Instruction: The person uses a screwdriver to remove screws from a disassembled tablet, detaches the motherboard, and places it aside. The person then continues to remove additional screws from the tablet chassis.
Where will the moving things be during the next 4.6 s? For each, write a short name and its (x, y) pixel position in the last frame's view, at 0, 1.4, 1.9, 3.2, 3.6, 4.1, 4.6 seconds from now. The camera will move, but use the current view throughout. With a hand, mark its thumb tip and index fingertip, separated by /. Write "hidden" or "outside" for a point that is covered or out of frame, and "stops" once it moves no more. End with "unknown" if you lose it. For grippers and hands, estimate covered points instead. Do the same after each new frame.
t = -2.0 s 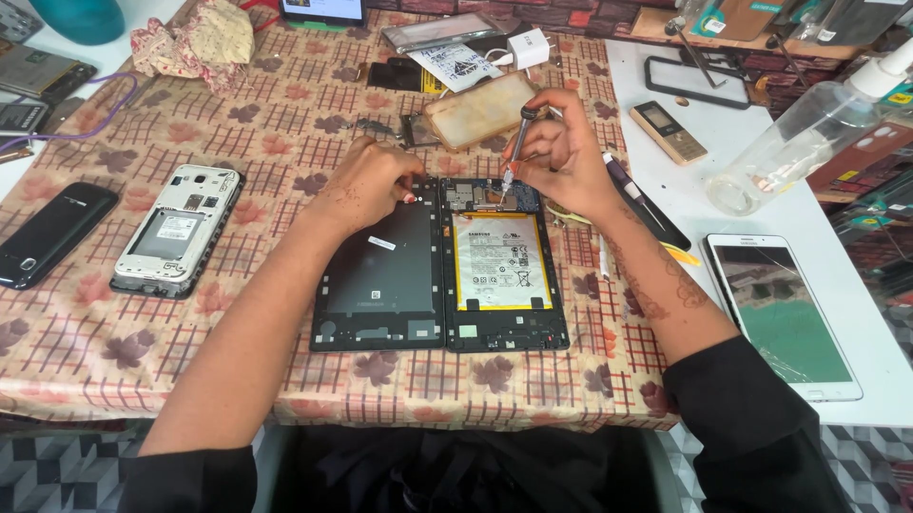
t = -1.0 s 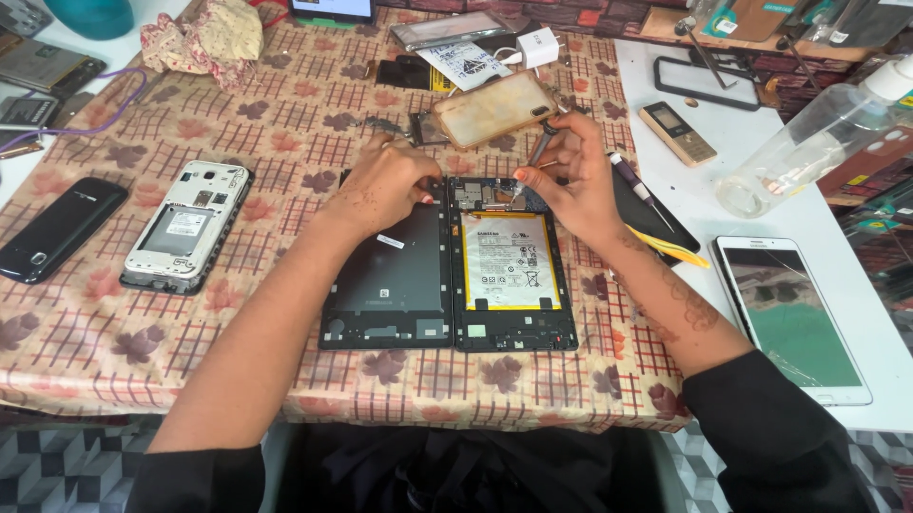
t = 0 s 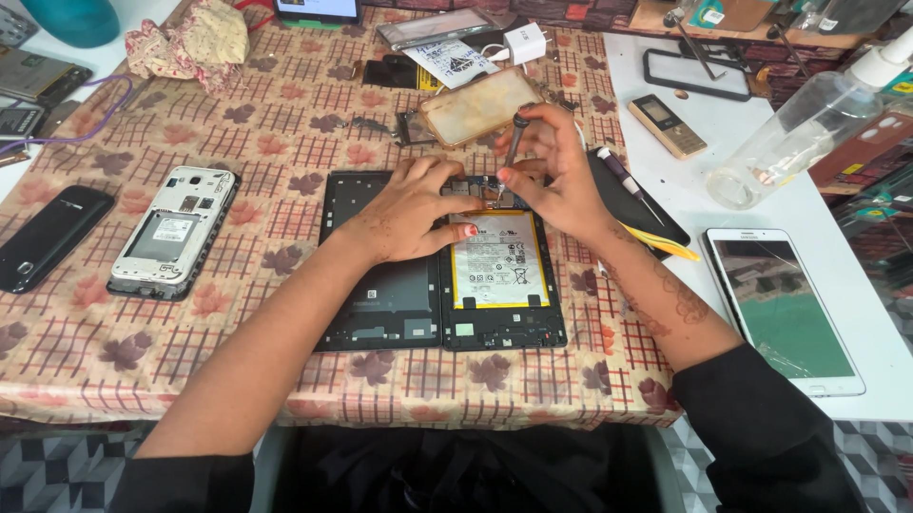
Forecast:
left hand: (470, 236)/(479, 211) (475, 247)/(482, 209) (478, 248)/(482, 212) (458, 213)/(456, 202) (457, 214)/(453, 203) (467, 225)/(483, 209) (475, 227)/(484, 210)

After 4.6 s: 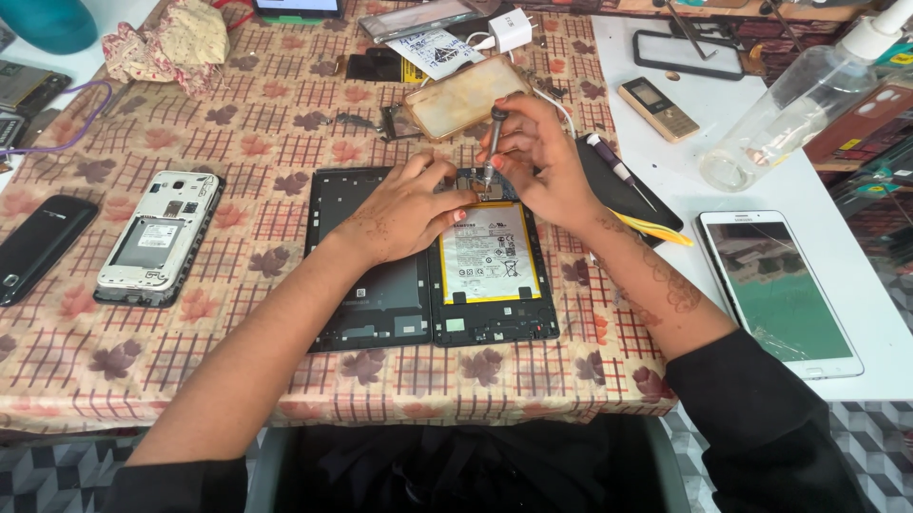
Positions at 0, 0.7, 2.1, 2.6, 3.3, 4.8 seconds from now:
gray precision screwdriver: (492, 147) (499, 147) (473, 116) (451, 121) (439, 132) (429, 129)
left hand: (463, 220)/(472, 203) (466, 222)/(475, 202) (382, 198)/(381, 186) (366, 198)/(361, 185) (371, 194)/(366, 183) (381, 178)/(387, 171)
right hand: (494, 159)/(499, 103) (500, 156)/(506, 104) (464, 130)/(492, 60) (439, 122)/(459, 72) (429, 137)/(447, 88) (432, 149)/(437, 80)

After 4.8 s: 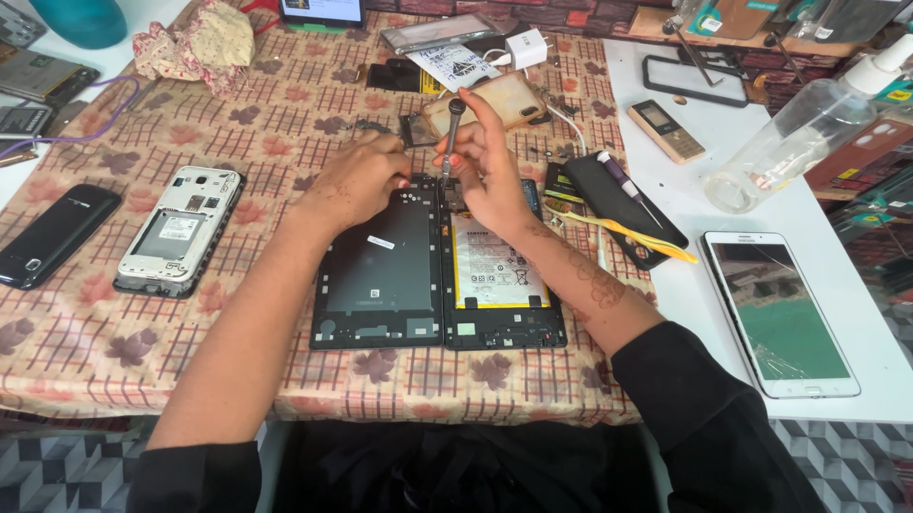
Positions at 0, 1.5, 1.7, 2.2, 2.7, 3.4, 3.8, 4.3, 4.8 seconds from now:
gray precision screwdriver: (451, 140) (452, 147) (455, 144) (456, 144) (456, 144) (456, 146) (455, 146) (460, 144) (478, 138)
left hand: (400, 184)/(406, 178) (435, 218)/(437, 201) (433, 220)/(436, 200) (432, 221)/(435, 202) (432, 220)/(437, 203) (432, 220)/(437, 202) (432, 220)/(435, 202) (432, 202)/(431, 187) (410, 186)/(401, 182)
right hand: (453, 158)/(462, 93) (447, 157)/(462, 103) (453, 154)/(464, 96) (451, 153)/(468, 94) (447, 158)/(466, 97) (450, 155)/(468, 95) (450, 156)/(465, 98) (465, 151)/(475, 97) (478, 144)/(492, 91)

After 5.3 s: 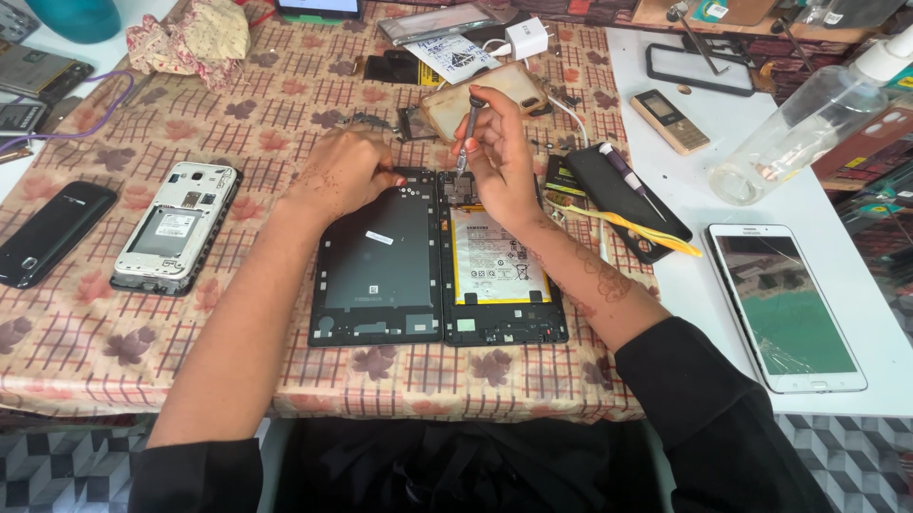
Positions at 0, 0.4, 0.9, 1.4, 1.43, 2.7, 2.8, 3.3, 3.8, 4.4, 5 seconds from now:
left hand: (397, 184)/(381, 173) (397, 186)/(377, 176) (400, 186)/(379, 175) (398, 187)/(382, 171) (399, 186)/(383, 171) (383, 186)/(387, 178) (390, 186)/(394, 179) (392, 187)/(392, 176) (402, 183)/(397, 177) (442, 202)/(441, 188) (421, 177)/(416, 179)
right hand: (465, 141)/(474, 91) (462, 142)/(469, 94) (465, 140)/(474, 92) (465, 141)/(472, 91) (465, 141)/(472, 91) (450, 144)/(469, 89) (444, 147)/(467, 90) (452, 147)/(469, 93) (453, 145)/(468, 92) (464, 143)/(476, 85) (464, 140)/(474, 85)

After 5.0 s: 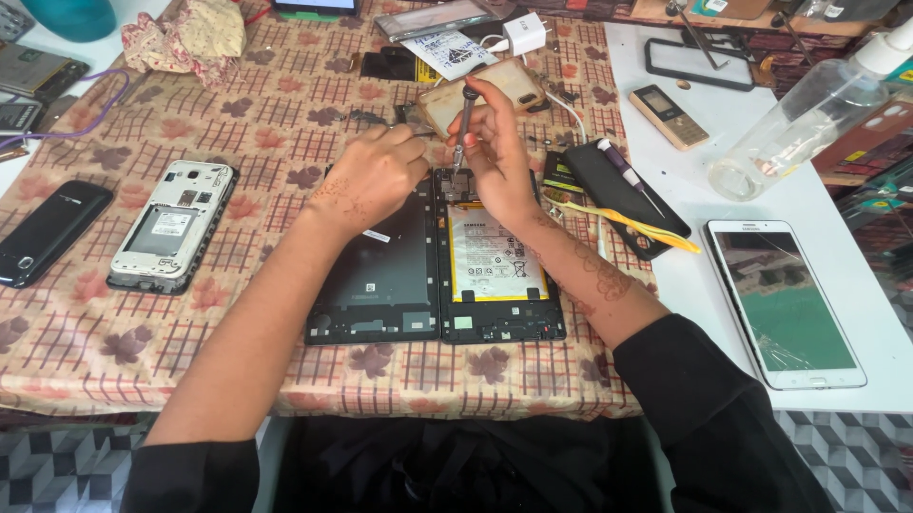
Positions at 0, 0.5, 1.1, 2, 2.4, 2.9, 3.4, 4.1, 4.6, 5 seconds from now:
left hand: (418, 174)/(413, 176) (419, 177)/(413, 177) (418, 179)/(412, 177) (433, 190)/(443, 178) (436, 196)/(442, 182) (436, 196)/(442, 183) (435, 197)/(442, 188) (431, 198)/(441, 193) (438, 197)/(441, 187) (435, 188)/(432, 183)

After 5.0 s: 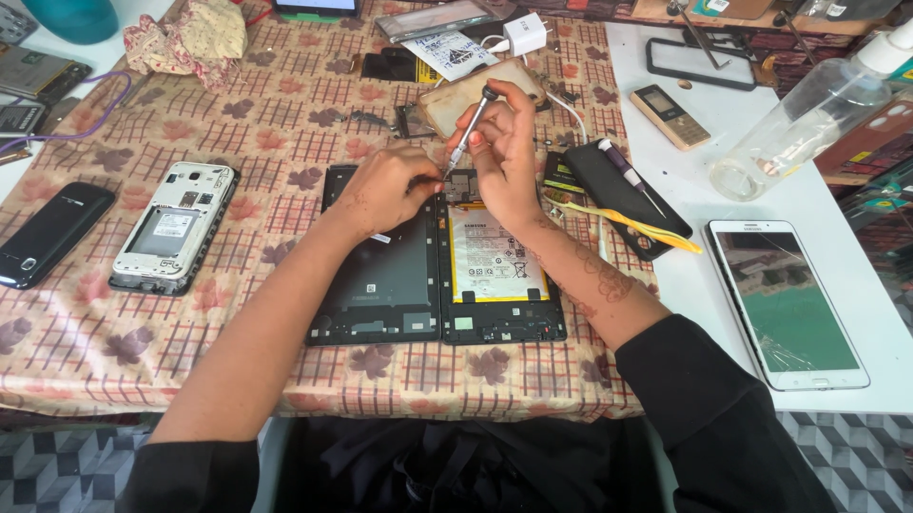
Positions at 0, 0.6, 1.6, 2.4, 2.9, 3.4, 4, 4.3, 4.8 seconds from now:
gray precision screwdriver: (469, 130) (458, 141) (440, 155) (449, 142) stops
left hand: (436, 188)/(433, 184) (397, 169)/(394, 163) (388, 174)/(389, 168) (391, 182)/(392, 174) (390, 180)/(391, 171) (399, 183)/(430, 188) (400, 192)/(436, 198) (408, 192)/(435, 199) (409, 193)/(436, 198)
right hand: (468, 134)/(488, 85) (462, 149)/(468, 94) (431, 168)/(437, 121) (444, 151)/(451, 99) (443, 154)/(456, 102) (440, 150)/(462, 90) (447, 143)/(459, 88) (453, 143)/(468, 85) (445, 143)/(453, 87)

